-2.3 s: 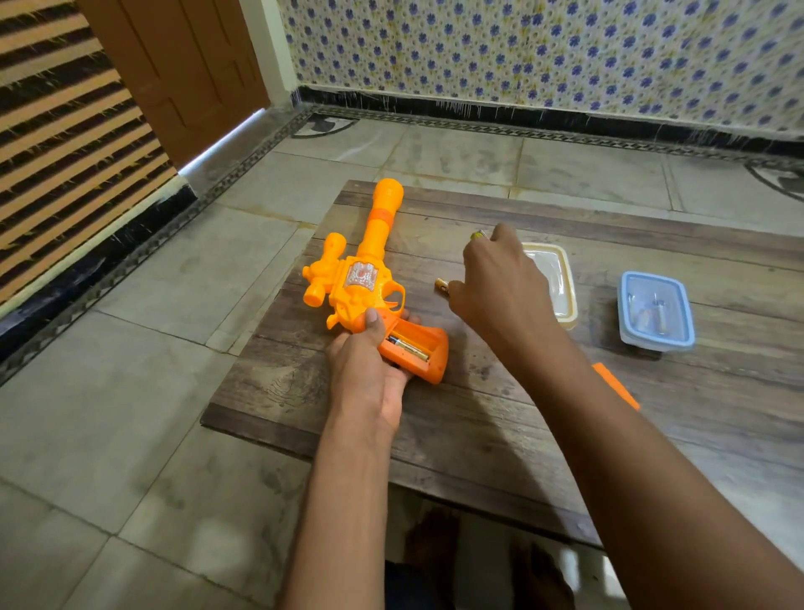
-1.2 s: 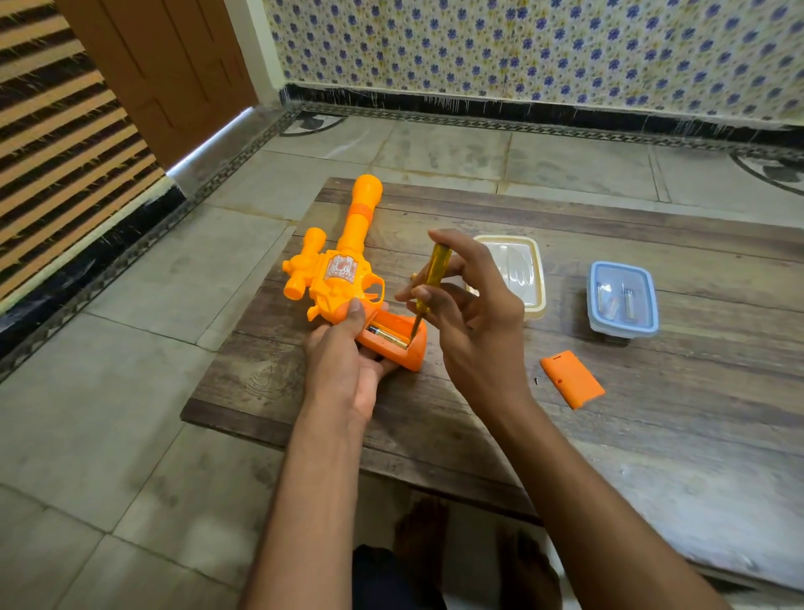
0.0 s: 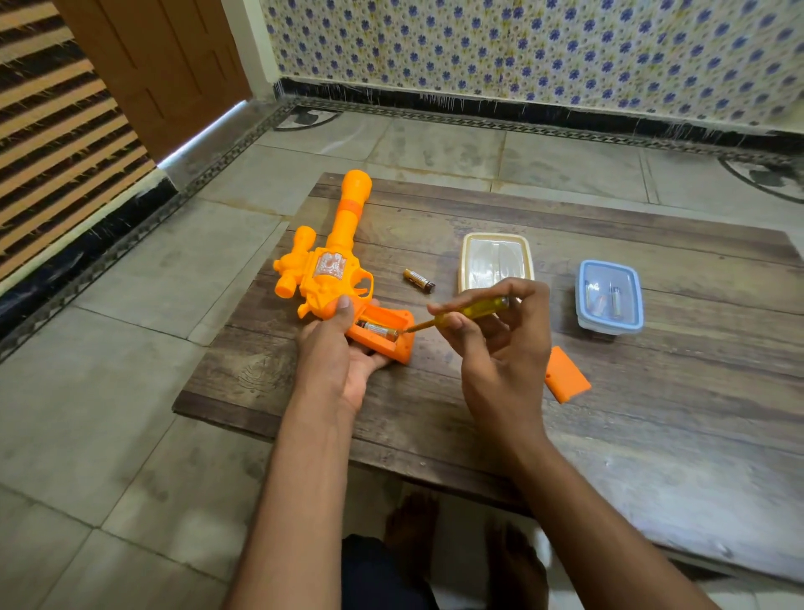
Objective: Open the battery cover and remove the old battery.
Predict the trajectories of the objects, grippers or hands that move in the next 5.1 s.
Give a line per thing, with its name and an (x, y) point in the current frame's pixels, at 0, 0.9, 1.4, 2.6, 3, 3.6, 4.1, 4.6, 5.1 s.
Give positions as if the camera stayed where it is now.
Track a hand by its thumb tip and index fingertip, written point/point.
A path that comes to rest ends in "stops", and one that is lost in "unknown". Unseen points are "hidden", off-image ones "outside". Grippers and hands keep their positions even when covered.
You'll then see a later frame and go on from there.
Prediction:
orange toy gun: (333, 270) (335, 273) (334, 273) (329, 272) (325, 274) (330, 265) (326, 261) (314, 267) (315, 264)
yellow screwdriver: (462, 314) (436, 294) (464, 299) (432, 298) (403, 298) (414, 285) (414, 281) (369, 227) (380, 233)
gold and black AA battery: (379, 331) (379, 331) (385, 326) (413, 279) hidden hidden hidden (394, 293) (394, 293)
left hand: (354, 301)/(353, 300) (360, 302)/(359, 298) (360, 303)/(362, 297) (355, 304)/(355, 295) (350, 307)/(351, 298) (354, 298)/(350, 289) (355, 291)/(347, 286) (342, 298)/(334, 291) (341, 296)/(334, 288)
right hand: (461, 316)/(485, 298) (440, 287)/(455, 259) (468, 285)/(498, 268) (427, 295)/(431, 285) (428, 304)/(430, 294) (410, 289)/(417, 287) (396, 285)/(407, 267) (412, 219)/(402, 228) (418, 241)/(405, 237)

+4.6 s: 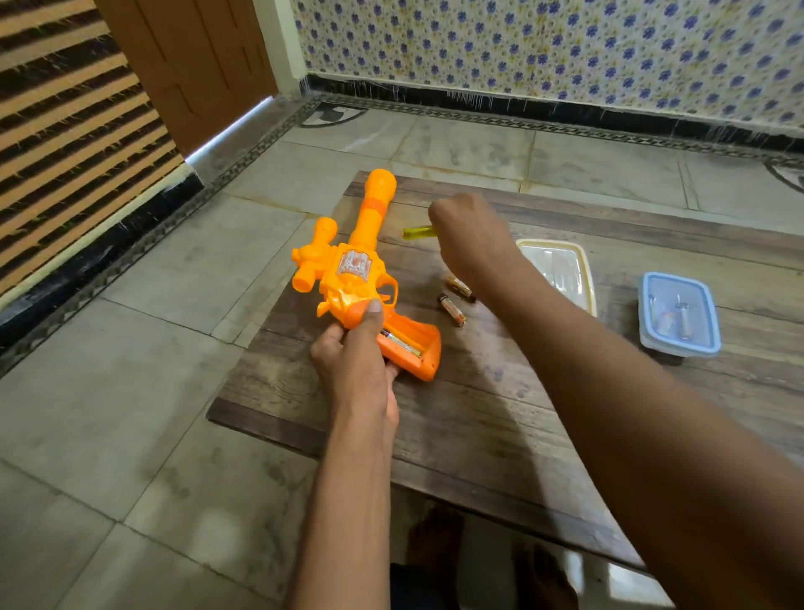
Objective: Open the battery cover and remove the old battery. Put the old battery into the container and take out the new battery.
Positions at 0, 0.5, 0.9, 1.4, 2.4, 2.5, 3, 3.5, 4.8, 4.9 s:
orange toy gun: (357, 272) (358, 269) (373, 252) (419, 256) (329, 260) (329, 267) (347, 296) (337, 299) (351, 290) (351, 290)
yellow screwdriver: (422, 231) (433, 240) (458, 241) stops
gold and black AA battery: (402, 345) (402, 345) hidden hidden (441, 309) (441, 310) (459, 287) (468, 285) (489, 293) (489, 293)
left hand: (385, 306)/(377, 298) (384, 303)/(376, 295) (381, 280)/(387, 269) (441, 293)/(408, 263) (343, 285)/(358, 309) (343, 292)/(353, 309) (362, 329)/(366, 344) (369, 339)/(354, 356) (475, 303)/(479, 284) (516, 315)/(523, 285)
right hand: (459, 223)/(449, 232) (464, 246)/(450, 241) (427, 315)/(402, 314) (417, 344)/(395, 315) (448, 317)/(440, 301) (443, 312)/(441, 306) (452, 309)/(455, 306) (452, 308)/(460, 307) (549, 300)/(549, 293) (589, 307)/(585, 292)

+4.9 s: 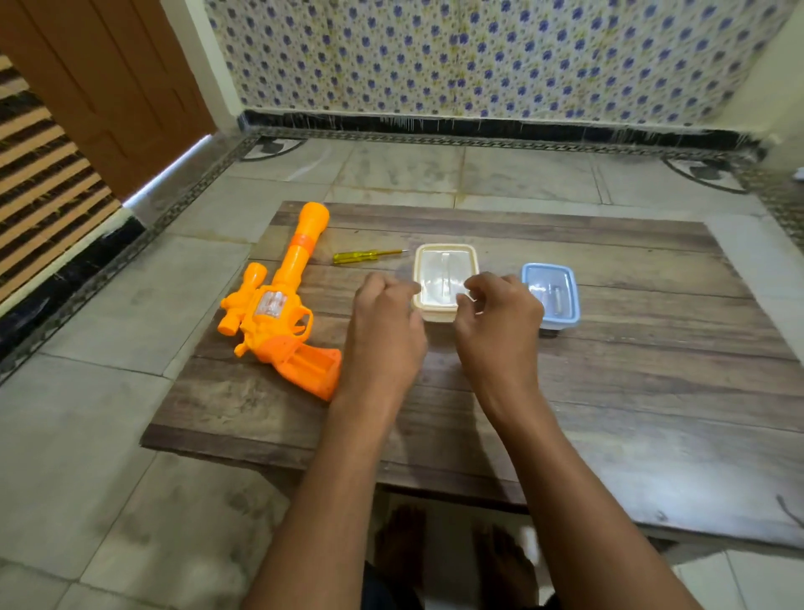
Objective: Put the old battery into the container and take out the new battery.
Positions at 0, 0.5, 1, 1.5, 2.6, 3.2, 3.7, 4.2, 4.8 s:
white plastic container: (445, 284) (453, 278) (466, 281) (474, 280) (467, 289) (452, 284) (471, 277) (458, 277) (459, 277)
clear lid with cream rim: (445, 275) (453, 265) (459, 254) (471, 257) (449, 246) (418, 260) (382, 253) (383, 250) (390, 252)
left hand: (411, 311)/(415, 285) (434, 301)/(443, 283) (449, 269)/(444, 264) (460, 269)/(454, 262) (441, 246)/(441, 255) (379, 235)/(391, 236) (325, 262)/(344, 244) (360, 266)/(346, 233) (379, 267)/(350, 237)
right hand: (469, 297)/(466, 285) (493, 311)/(476, 283) (440, 308)/(497, 237) (457, 291)/(494, 240) (444, 297)/(469, 246) (452, 304)/(471, 248) (460, 306)/(507, 240) (436, 319)/(478, 269) (470, 311)/(479, 308)

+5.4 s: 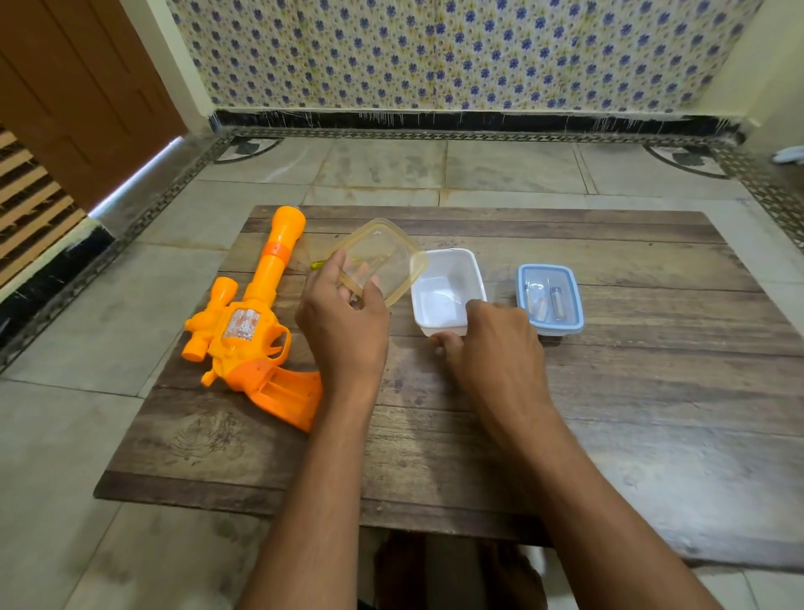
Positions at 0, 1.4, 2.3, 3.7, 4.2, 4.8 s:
clear lid with cream rim: (378, 263) (522, 220) (530, 240) stops
left hand: (371, 271)/(337, 240) (493, 214)/(493, 185) (438, 273)/(439, 233) (400, 312)/(384, 294) (393, 297)/(385, 290) (455, 289)/(464, 289)
right hand: (441, 326)/(469, 326) (586, 278)/(592, 258) (520, 300)/(513, 277) (460, 333)/(451, 329) (459, 328)/(451, 315) (504, 303)/(494, 288)

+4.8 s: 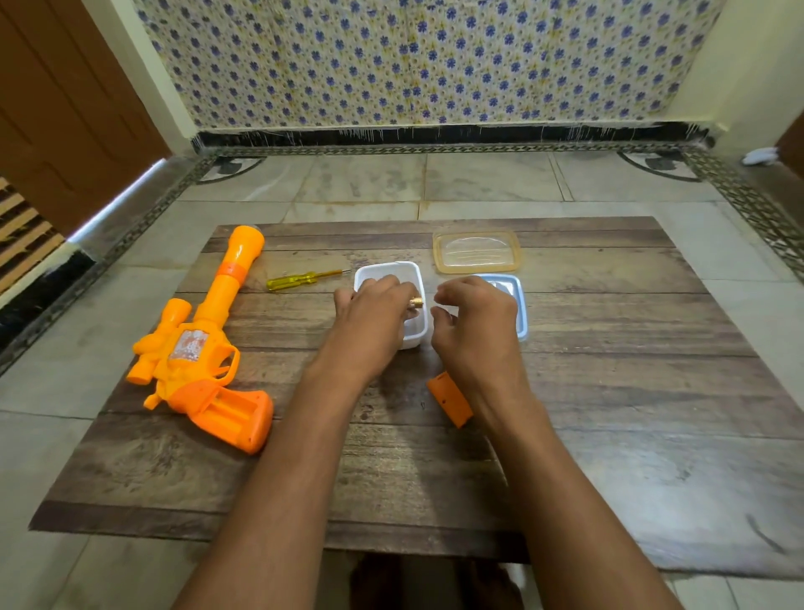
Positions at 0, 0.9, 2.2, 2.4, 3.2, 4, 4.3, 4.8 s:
clear lid with cream rim: (476, 250) (476, 241) (369, 262) (379, 277) (375, 293) (386, 291) stops
left hand: (402, 302)/(413, 301) (384, 305)/(380, 287) (331, 257)/(336, 251) (335, 275)/(344, 278) (343, 294)/(351, 318) (380, 288)/(365, 259) (379, 295)/(366, 260) (391, 297)/(365, 261)
right hand: (448, 314)/(438, 300) (456, 268)/(446, 259) (399, 250)/(408, 234) (420, 272)/(432, 239) (405, 293)/(401, 277) (423, 308)/(426, 277) (411, 300)/(429, 268) (410, 295)/(428, 267)

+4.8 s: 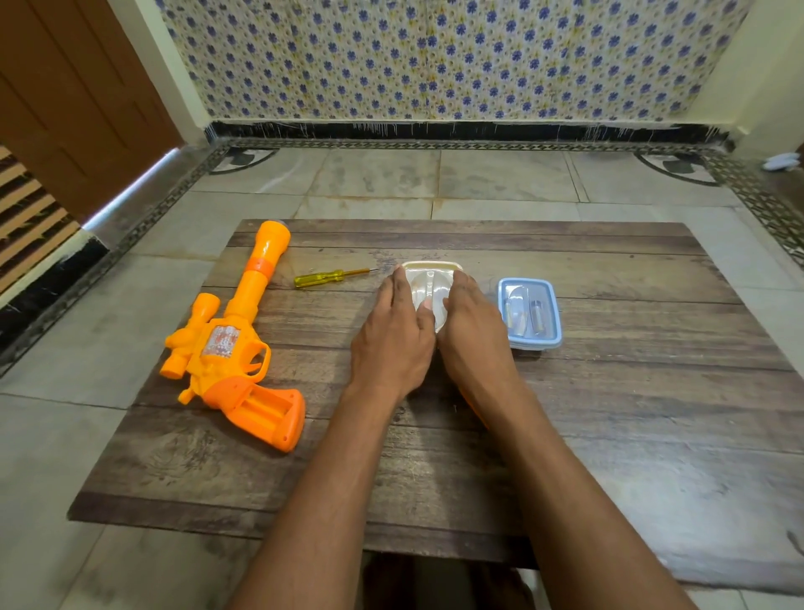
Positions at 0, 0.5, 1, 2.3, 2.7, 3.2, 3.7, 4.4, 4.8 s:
clear lid with cream rim: (431, 293) (443, 304) (475, 296) stops
white plastic tub holding new batteries: (530, 321) (530, 321) (530, 321) (473, 305) (495, 309) (509, 349) (494, 336) (509, 353) (443, 292)
blue plastic lid: (530, 312) (530, 312) (530, 312) (483, 299) (503, 303) (519, 346) (503, 332) (520, 349) (526, 307)
left hand: (423, 298)/(396, 261) (424, 293)/(397, 262) (478, 331)/(471, 296) (436, 271)/(423, 240) (462, 260)/(476, 283) (492, 289)/(496, 319) (485, 270)/(510, 292) (494, 298)/(539, 319) (404, 262)/(441, 282)
right hand: (444, 297)/(460, 268) (479, 302)/(465, 279) (551, 319)/(570, 312) (493, 326)/(509, 332) (510, 324)/(526, 335) (517, 332)/(530, 315) (508, 319)/(524, 293) (509, 322)/(522, 282) (531, 298)/(559, 269)

